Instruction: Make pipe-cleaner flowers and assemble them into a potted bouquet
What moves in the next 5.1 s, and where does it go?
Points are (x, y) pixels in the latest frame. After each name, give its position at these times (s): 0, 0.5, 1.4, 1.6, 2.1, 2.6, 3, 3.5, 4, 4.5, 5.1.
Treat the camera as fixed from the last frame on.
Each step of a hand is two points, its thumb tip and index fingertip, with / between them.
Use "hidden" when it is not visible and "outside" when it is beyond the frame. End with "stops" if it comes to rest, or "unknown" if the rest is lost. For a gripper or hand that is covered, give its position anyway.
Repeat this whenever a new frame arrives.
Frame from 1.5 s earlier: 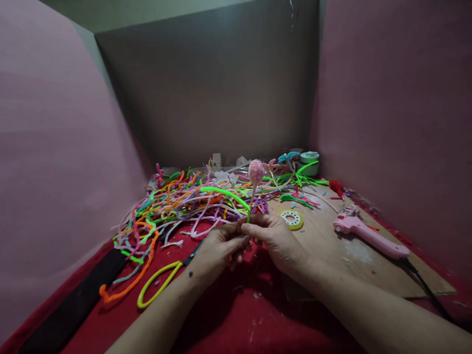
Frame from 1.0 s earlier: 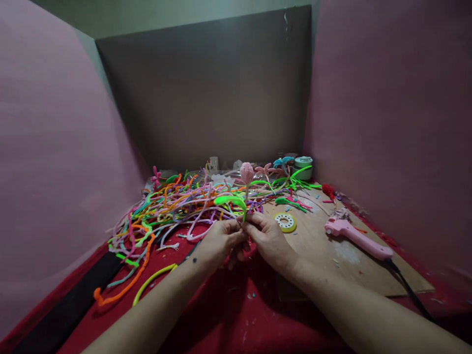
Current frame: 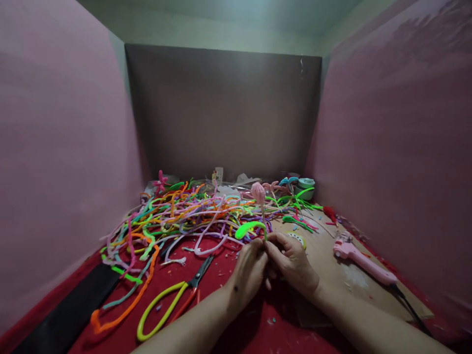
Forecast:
pink pipe-cleaner tulip with green leaf: (260, 201) (257, 198) (268, 201) (261, 198) (255, 188) (254, 191) (274, 188) (278, 186) (276, 185) (279, 181) (281, 189)
blue pipe-cleaner flower with green leaf: (288, 183) (288, 183) (291, 181) (309, 168) (282, 187) (283, 192) (299, 191) (303, 190) (293, 193) (293, 193) (299, 195)
left hand: (277, 245)/(278, 264) (275, 248)/(273, 257) (289, 242)/(284, 254) (283, 237)/(280, 248) (273, 226)/(271, 240) (276, 231)/(275, 241) (277, 233)/(279, 239) (276, 229)/(281, 236) (281, 232)/(286, 240) (283, 231)/(286, 244) (288, 237)/(289, 252)
right hand: (268, 244)/(265, 248) (272, 244)/(266, 243) (299, 197)/(302, 195) (300, 192)/(301, 194) (271, 223)/(279, 236) (273, 229)/(277, 235) (277, 225)/(279, 228) (280, 218)/(281, 230) (277, 224)/(284, 233) (276, 224)/(285, 236) (283, 229)/(278, 239)

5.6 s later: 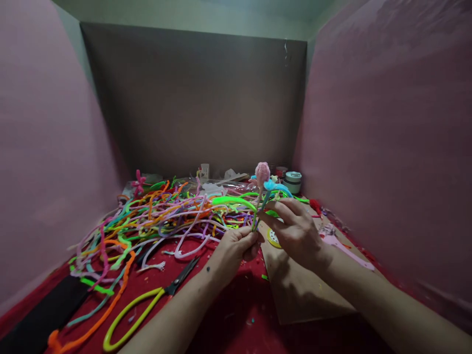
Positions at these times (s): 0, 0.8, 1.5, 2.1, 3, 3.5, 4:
pink pipe-cleaner tulip with green leaf: (262, 180) (244, 184) (237, 182) (237, 179) (256, 178) (214, 166) (215, 171)
blue pipe-cleaner flower with green leaf: (273, 189) (263, 187) (259, 186) (262, 188) (277, 187) (243, 168) (243, 170)
left hand: (261, 231)/(260, 246) (260, 231)/(256, 242) (254, 228)/(251, 239) (257, 228)/(255, 237) (257, 227)/(260, 239) (239, 213)/(241, 217) (237, 213)/(239, 217)
right hand: (268, 223)/(257, 218) (262, 221)/(252, 217) (255, 216)/(248, 216) (255, 216)/(251, 218) (256, 206)/(256, 211) (273, 190)/(268, 187) (264, 189)/(266, 187)

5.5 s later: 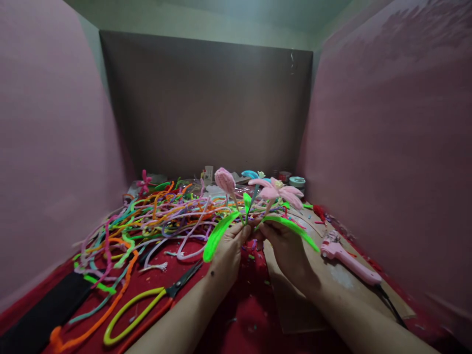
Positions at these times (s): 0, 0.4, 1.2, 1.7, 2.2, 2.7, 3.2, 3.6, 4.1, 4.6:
pink pipe-cleaner tulip with green leaf: (227, 187) (248, 191) (251, 205) (243, 194) (248, 194) (251, 186) (254, 179) (246, 180) (235, 174) (257, 177)
blue pipe-cleaner flower with green leaf: (254, 178) (263, 180) (256, 184) (253, 185) (230, 185) (233, 183) (237, 181) (232, 185) (223, 181) (238, 180)
pink open-petal pipe-cleaner flower with green leaf: (277, 192) (279, 193) (281, 200) (273, 193) (273, 191) (276, 189) (277, 191) (288, 203) (267, 185) (274, 200)
left hand: (259, 225)/(264, 221) (260, 232)/(264, 229) (262, 238)/(264, 241) (262, 241)/(265, 252) (261, 233)/(260, 243) unknown
right hand: (261, 224)/(259, 235) (263, 225)/(257, 233) (259, 227)/(254, 234) (260, 232)/(265, 250) (266, 231)/(260, 236) (263, 227)/(251, 220) (259, 220)/(257, 218) (260, 216)/(262, 222) (253, 228)/(250, 230) (248, 225)/(251, 235)

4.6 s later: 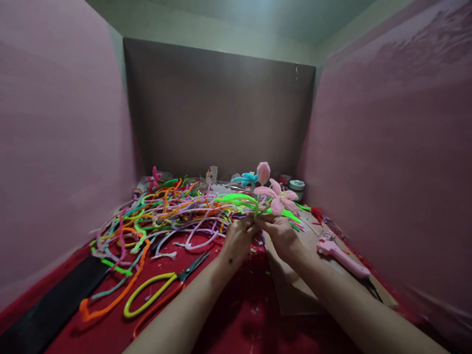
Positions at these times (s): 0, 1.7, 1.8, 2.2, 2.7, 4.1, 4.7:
pink pipe-cleaner tulip with green leaf: (263, 177) (280, 184) (282, 184) (293, 191) (278, 185) (278, 189) (282, 188)
blue pipe-cleaner flower with green leaf: (246, 179) (266, 182) (266, 182) (267, 183) (263, 185) (264, 188) (271, 189)
pink open-petal pipe-cleaner flower with green leaf: (278, 198) (291, 208) (293, 208) (295, 209) (296, 207) (298, 209) (296, 205)
left hand: (262, 224)/(263, 234) (258, 225)/(263, 232) (257, 224)/(262, 230) (262, 228)/(260, 231) (263, 228)/(258, 235) (258, 234)/(257, 238) (265, 233)/(262, 235)
right hand: (255, 218)/(256, 227) (259, 216)/(254, 217) unknown

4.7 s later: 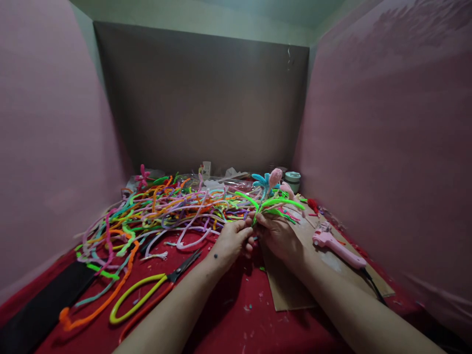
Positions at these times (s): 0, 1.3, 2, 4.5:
pink pipe-cleaner tulip with green leaf: (274, 181) (278, 180) (279, 179) (263, 186)
blue pipe-cleaner flower with green leaf: (263, 183) (268, 181) (267, 173) (251, 187)
pink open-petal pipe-cleaner flower with green leaf: (289, 198) (294, 195) (299, 199) (280, 216)
right hand: (258, 214)/(253, 219) (260, 214)/(256, 213) (262, 213)/(260, 220) (245, 231)/(242, 228)

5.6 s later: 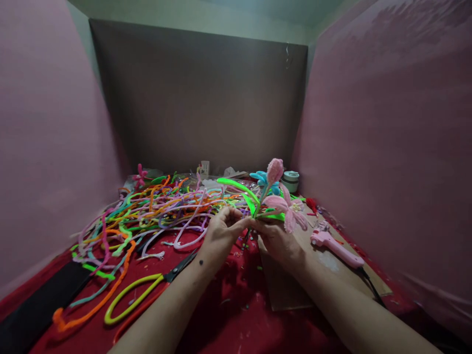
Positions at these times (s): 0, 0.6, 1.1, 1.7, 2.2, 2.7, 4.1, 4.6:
pink pipe-cleaner tulip with green leaf: (273, 176) (272, 177) (278, 178) (276, 175) (271, 173) (272, 173) (221, 160) (216, 157)
blue pipe-cleaner flower with green leaf: (264, 182) (260, 185) (261, 178) (256, 177) (259, 178) (257, 180) (218, 176) (219, 176)
pink open-petal pipe-cleaner flower with green leaf: (286, 207) (285, 196) (293, 206) (292, 202) (291, 195) (290, 196) (242, 167) (238, 163)
yellow tape roll: hidden hidden hidden hidden hidden hidden (265, 219) (246, 216)
left hand: (252, 219)/(244, 221) (257, 229)/(257, 239) (252, 227)/(248, 240) (250, 226)/(250, 239) (252, 227)/(255, 241) (257, 226)/(252, 240) (237, 211)/(238, 217) (238, 211)/(238, 211)
right hand: (251, 222)/(250, 218) (252, 224)/(245, 220) (251, 223)/(243, 218) (253, 220)/(244, 214) (253, 218)/(239, 212) unknown

